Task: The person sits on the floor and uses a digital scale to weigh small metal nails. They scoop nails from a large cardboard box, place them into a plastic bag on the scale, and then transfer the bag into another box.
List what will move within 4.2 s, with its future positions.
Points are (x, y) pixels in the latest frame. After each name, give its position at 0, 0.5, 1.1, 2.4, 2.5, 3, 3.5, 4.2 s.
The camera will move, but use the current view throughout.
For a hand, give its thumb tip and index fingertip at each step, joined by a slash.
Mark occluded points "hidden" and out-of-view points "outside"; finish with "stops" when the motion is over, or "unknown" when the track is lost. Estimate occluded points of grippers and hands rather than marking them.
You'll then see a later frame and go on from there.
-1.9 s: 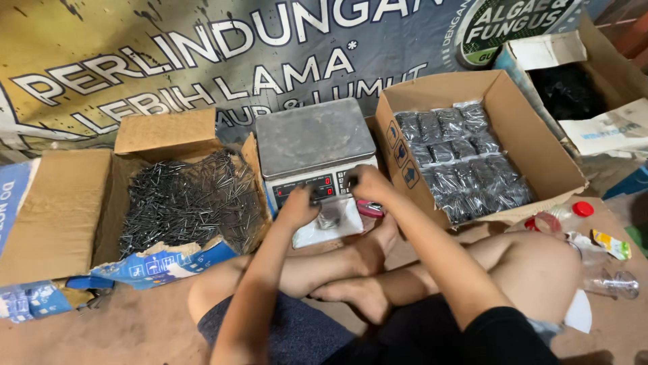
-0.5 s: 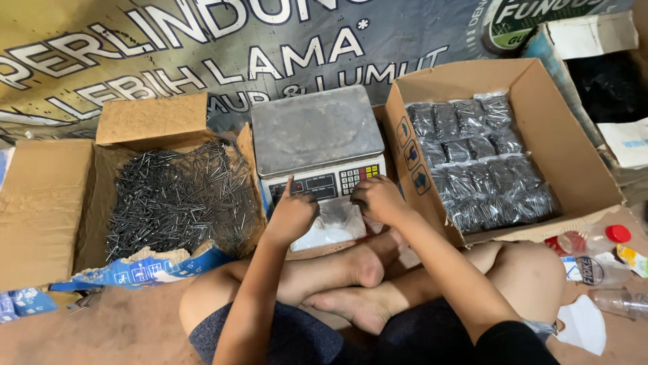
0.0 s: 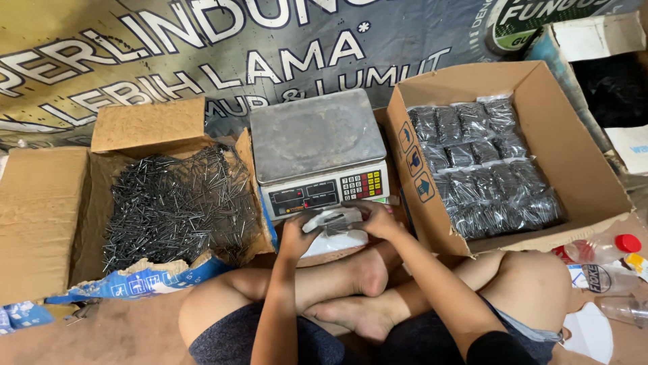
right hand: (346, 229)/(343, 204) (353, 213)/(347, 210) (358, 214)/(351, 214) (352, 216)/(351, 212) (354, 217)/(349, 217) (351, 223)/(348, 221) (354, 219)/(349, 211) (356, 216)/(352, 213)

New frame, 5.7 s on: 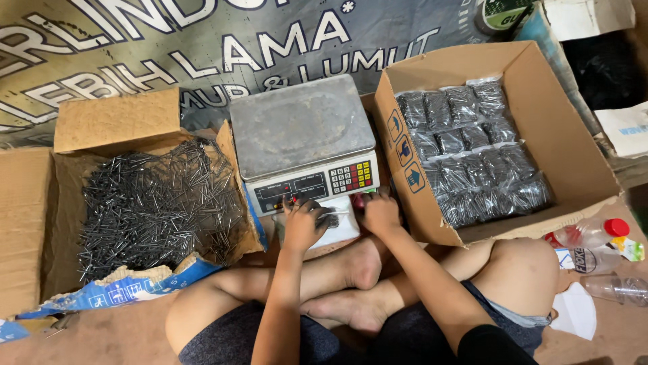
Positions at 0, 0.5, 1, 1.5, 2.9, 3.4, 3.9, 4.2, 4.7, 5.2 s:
pink stapler: (360, 202) (351, 204) (345, 209) (345, 208) (361, 206) (355, 211) (350, 217) stops
left hand: (330, 218)/(327, 214) (332, 218)/(330, 212) (333, 217)/(330, 213) (335, 218)/(333, 213) (328, 215)/(325, 211) (317, 225)/(315, 216) (309, 217)/(309, 216) (307, 218)/(304, 216) (310, 217)/(310, 214) (311, 219)/(310, 214)
right hand: (367, 212)/(364, 198) (355, 211)/(361, 193) (349, 220)/(353, 206) (340, 211)/(351, 199) (353, 214)/(362, 204) (336, 218)/(333, 211) (343, 212)/(339, 208) (343, 210)/(343, 208) (343, 210)/(344, 207) (340, 217)/(339, 206)

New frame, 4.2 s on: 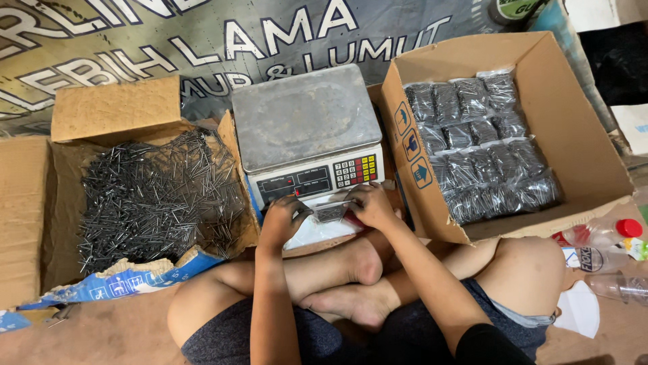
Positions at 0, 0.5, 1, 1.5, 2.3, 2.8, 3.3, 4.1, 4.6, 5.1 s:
pink stapler: (352, 213) (352, 213) (352, 213) (352, 213) (352, 213) (355, 206) (358, 200) (349, 205) stops
left hand: (311, 212)/(307, 210) (314, 211)/(314, 208) (315, 213)/(314, 208) (317, 214)/(316, 210) (332, 211)/(328, 209) stops
right hand: (348, 204)/(347, 202) (347, 204)/(348, 201) (345, 211)/(344, 200) (343, 208)/(340, 204) (353, 215)/(352, 196) (358, 220)/(355, 206) (362, 214)/(368, 195) (349, 216)/(356, 196) (348, 210)/(354, 182) (350, 209)/(350, 182)

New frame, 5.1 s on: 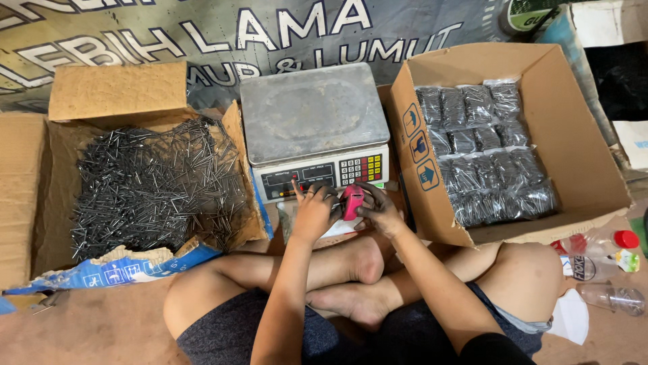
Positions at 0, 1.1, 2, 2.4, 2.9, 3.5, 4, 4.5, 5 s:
pink stapler: (352, 202) (353, 200) (355, 204) (353, 204) (354, 211) (380, 193) (352, 204) (357, 195) (353, 207)
left hand: (341, 208)/(336, 204) (349, 221)/(340, 203) (320, 213)/(318, 211) (325, 216)/(323, 210) (326, 214)/(325, 210) (327, 216)/(325, 211) (329, 215)/(327, 210) (337, 218)/(325, 200) (330, 208)/(329, 198)
right hand: (356, 209)/(358, 182) (357, 208)/(356, 183) (351, 220)/(355, 193) (349, 218)/(353, 190) (351, 208)/(349, 192) (373, 195)/(382, 176) (347, 211)/(357, 186) (357, 199)/(368, 175) (348, 215)/(354, 182)

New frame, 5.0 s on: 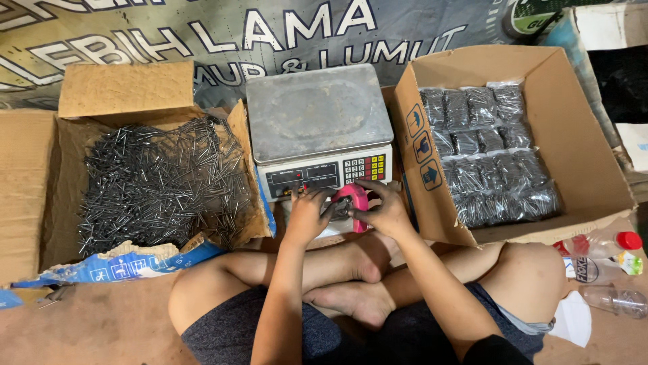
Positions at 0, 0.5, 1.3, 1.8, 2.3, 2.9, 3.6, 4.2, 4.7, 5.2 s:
clear plastic bag of nails: (340, 210) (336, 215) (332, 213) (331, 214) (332, 215) (326, 213) (316, 217) (317, 216) (325, 216) (334, 214)
pink stapler: (356, 205) (352, 206) (346, 205) (350, 207) (348, 207) (349, 206) (336, 211) (337, 210) (341, 208) (381, 196)
left hand: (334, 207)/(333, 196) (344, 236)/(335, 194) (346, 227)/(336, 197) (334, 215)/(333, 209) (346, 239)/(329, 195) (331, 224)/(325, 203) (321, 221)/(322, 214) (322, 217)/(323, 213) (334, 226)/(329, 208) (334, 219)/(333, 212)
right hand: (352, 213)/(358, 181) (344, 212)/(353, 186) (343, 216)/(345, 185) (343, 219)/(343, 190) (340, 221)/(341, 193) (348, 218)/(346, 191) (334, 223)/(333, 196) (334, 224)/(333, 196) (336, 219)/(336, 195) (376, 205)/(376, 187)

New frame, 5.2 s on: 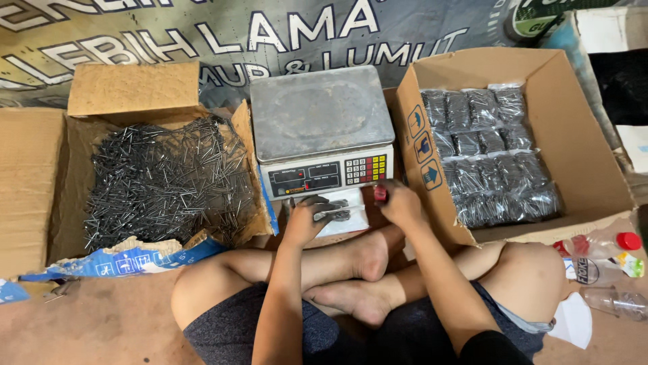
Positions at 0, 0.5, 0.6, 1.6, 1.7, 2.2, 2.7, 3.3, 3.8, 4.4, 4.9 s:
clear plastic bag of nails: (334, 211) (338, 212) (340, 214) (335, 208) (335, 207) (339, 210) (368, 198) (473, 130) (455, 139) (453, 144) (474, 134)
left hand: (334, 215)/(333, 209) (332, 213)/(335, 208) (331, 212)/(334, 207) (326, 230)/(327, 212) (327, 230)/(326, 207) (329, 227)/(330, 209) (354, 204)/(348, 200) (455, 126)/(452, 129) (436, 156)/(447, 129) (433, 153)/(445, 142) (447, 181)/(452, 155)
right hand: (376, 202)/(376, 184) (351, 208)/(349, 206) (354, 208)/(352, 205) (341, 228)/(337, 215) (338, 222)/(336, 212) (344, 223)/(341, 214) (373, 204)/(378, 199) (473, 140)/(472, 129) (453, 144)/(459, 127) (443, 166)/(452, 145) (461, 178)/(458, 162)

